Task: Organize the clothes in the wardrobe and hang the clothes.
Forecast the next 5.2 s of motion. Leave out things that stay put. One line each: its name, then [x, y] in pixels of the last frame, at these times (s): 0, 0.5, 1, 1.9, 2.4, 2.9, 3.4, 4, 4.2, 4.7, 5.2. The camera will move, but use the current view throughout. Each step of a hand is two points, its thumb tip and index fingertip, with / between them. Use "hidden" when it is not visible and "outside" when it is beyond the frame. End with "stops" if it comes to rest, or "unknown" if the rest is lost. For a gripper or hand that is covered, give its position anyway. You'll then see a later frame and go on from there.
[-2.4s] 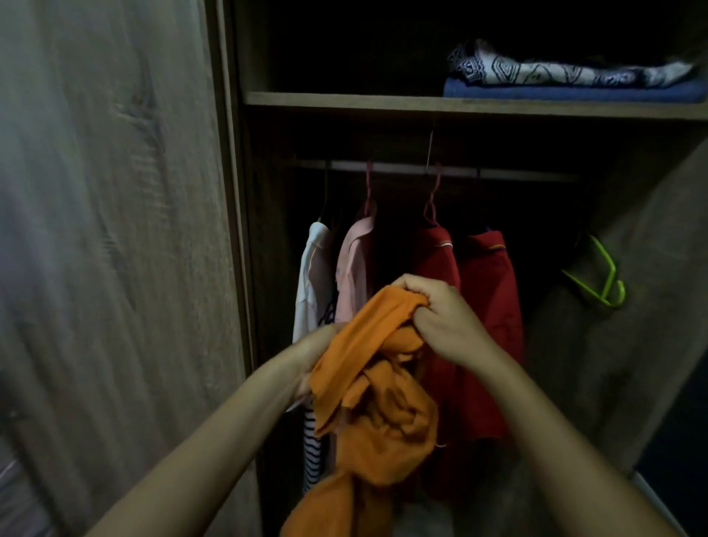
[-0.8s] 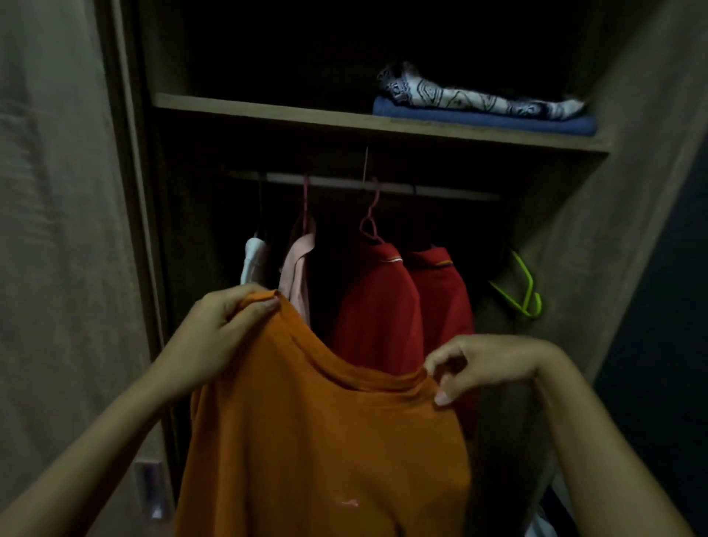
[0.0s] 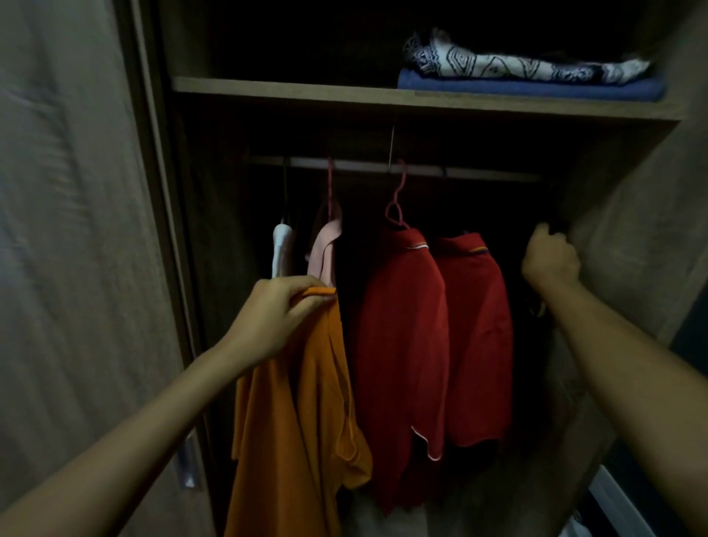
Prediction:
orange t-shirt: [293, 426] [327, 442] [333, 511] outside outside outside outside outside outside outside outside
lime green plastic hanger: [539, 290] [546, 269] [594, 455] [466, 507] [404, 524] [381, 464] [392, 454] [420, 453] [421, 443] [423, 426] [522, 443]
left hand: [327, 294]/[339, 291] [356, 318]/[368, 314] [380, 366]/[382, 368] [374, 422]/[381, 422] [350, 472]/[355, 484] [333, 464]/[343, 483] [320, 436]/[333, 452] [336, 446]/[339, 440] [344, 477]/[337, 471] [397, 505]/[399, 505] [476, 532]/[494, 531]
right hand: [534, 260]/[547, 234] [557, 226]/[554, 232] [605, 420]/[578, 417] [497, 468]/[478, 424] [409, 464]/[407, 469] [420, 432]/[414, 420] [401, 445]/[404, 439] [378, 440]/[389, 442] [384, 427]/[392, 435] [403, 439]/[403, 424] [508, 500]/[496, 471]

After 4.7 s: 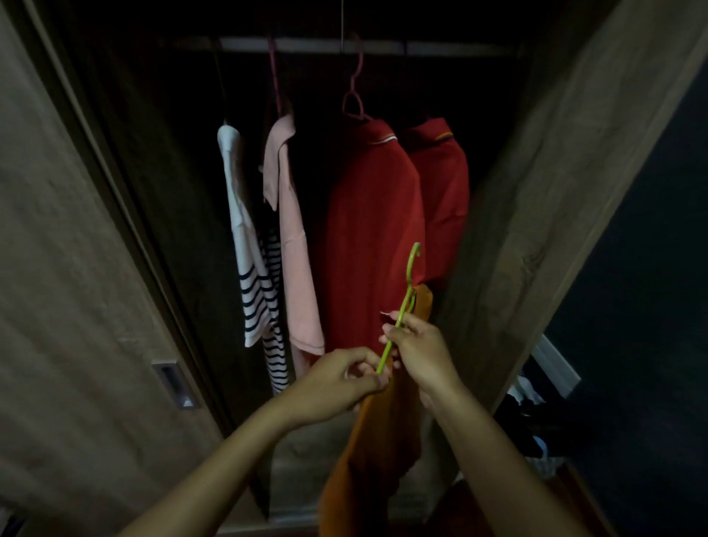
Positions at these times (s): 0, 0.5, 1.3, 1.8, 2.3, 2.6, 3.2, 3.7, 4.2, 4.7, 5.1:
orange t-shirt: [378, 443] [444, 429] [504, 284] [451, 260] [438, 269] [444, 274] [436, 280] [407, 275] stops
lime green plastic hanger: [403, 312] [491, 309] [529, 136] [466, 88] [444, 101] [452, 121] [446, 128] stops
wooden sliding wardrobe door: [72, 299] [72, 299] [72, 299] [72, 299] [72, 299] [72, 299] [72, 299] [72, 299] outside outside [70, 238]
left hand: [388, 376]/[389, 377] [456, 383]/[470, 380] [455, 170]/[443, 144] [419, 181]/[417, 149] [420, 177]/[416, 129] [413, 177]/[415, 131] [407, 209]/[400, 170] [225, 245]/[217, 191] [113, 319]/[94, 257] [151, 325]/[123, 254] [238, 322]/[228, 253]
right hand: [386, 326]/[384, 314] [480, 355]/[469, 336] [549, 187]/[532, 138] [477, 115]/[463, 109] [447, 137]/[448, 114] [457, 171]/[476, 122] [447, 204]/[466, 151] [271, 324]/[294, 277] [130, 441]/[162, 395] [158, 430]/[191, 383] [233, 424]/[264, 380]

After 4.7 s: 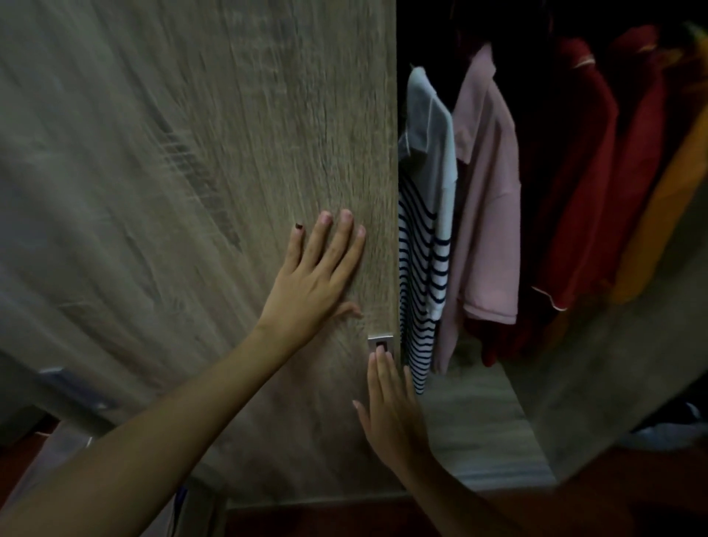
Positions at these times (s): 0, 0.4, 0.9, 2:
wooden sliding wardrobe door: [216, 227] [382, 195] [644, 186] outside
left hand: [360, 300]/[355, 222] [451, 291]/[469, 210] [618, 275]/[672, 189] outside
right hand: [357, 407]/[375, 360] [429, 400]/[450, 353] [562, 381]/[605, 330] [656, 361]/outside

